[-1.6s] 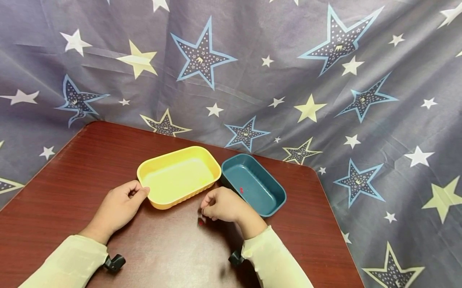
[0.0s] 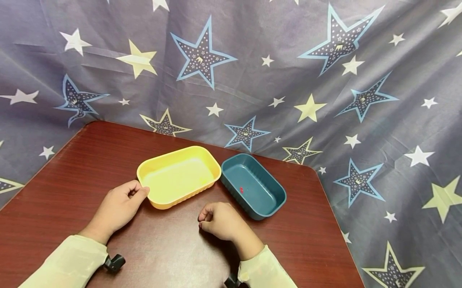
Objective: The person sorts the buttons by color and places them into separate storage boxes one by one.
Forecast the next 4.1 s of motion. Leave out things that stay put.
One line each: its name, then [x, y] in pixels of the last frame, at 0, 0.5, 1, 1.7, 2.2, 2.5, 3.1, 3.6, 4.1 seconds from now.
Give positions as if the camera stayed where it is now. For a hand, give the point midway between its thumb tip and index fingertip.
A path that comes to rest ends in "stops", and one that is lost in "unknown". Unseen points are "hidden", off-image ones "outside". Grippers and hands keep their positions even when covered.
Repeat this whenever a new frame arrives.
small red button: [199, 223] [199, 223] [200, 224] [200, 222] [203, 218] [207, 214] [213, 207] [219, 195] [230, 184]
right hand: [197, 221] [197, 221] [198, 222] [200, 221] [202, 216] [205, 212] [209, 204] [215, 194] [225, 183]

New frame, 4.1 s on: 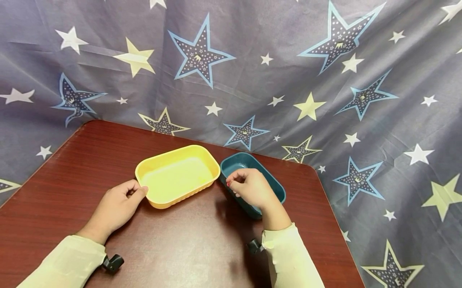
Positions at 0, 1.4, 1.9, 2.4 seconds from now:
small red button: [229, 183] [245, 180] [245, 181] [246, 186]
right hand: [225, 182] [240, 179] stops

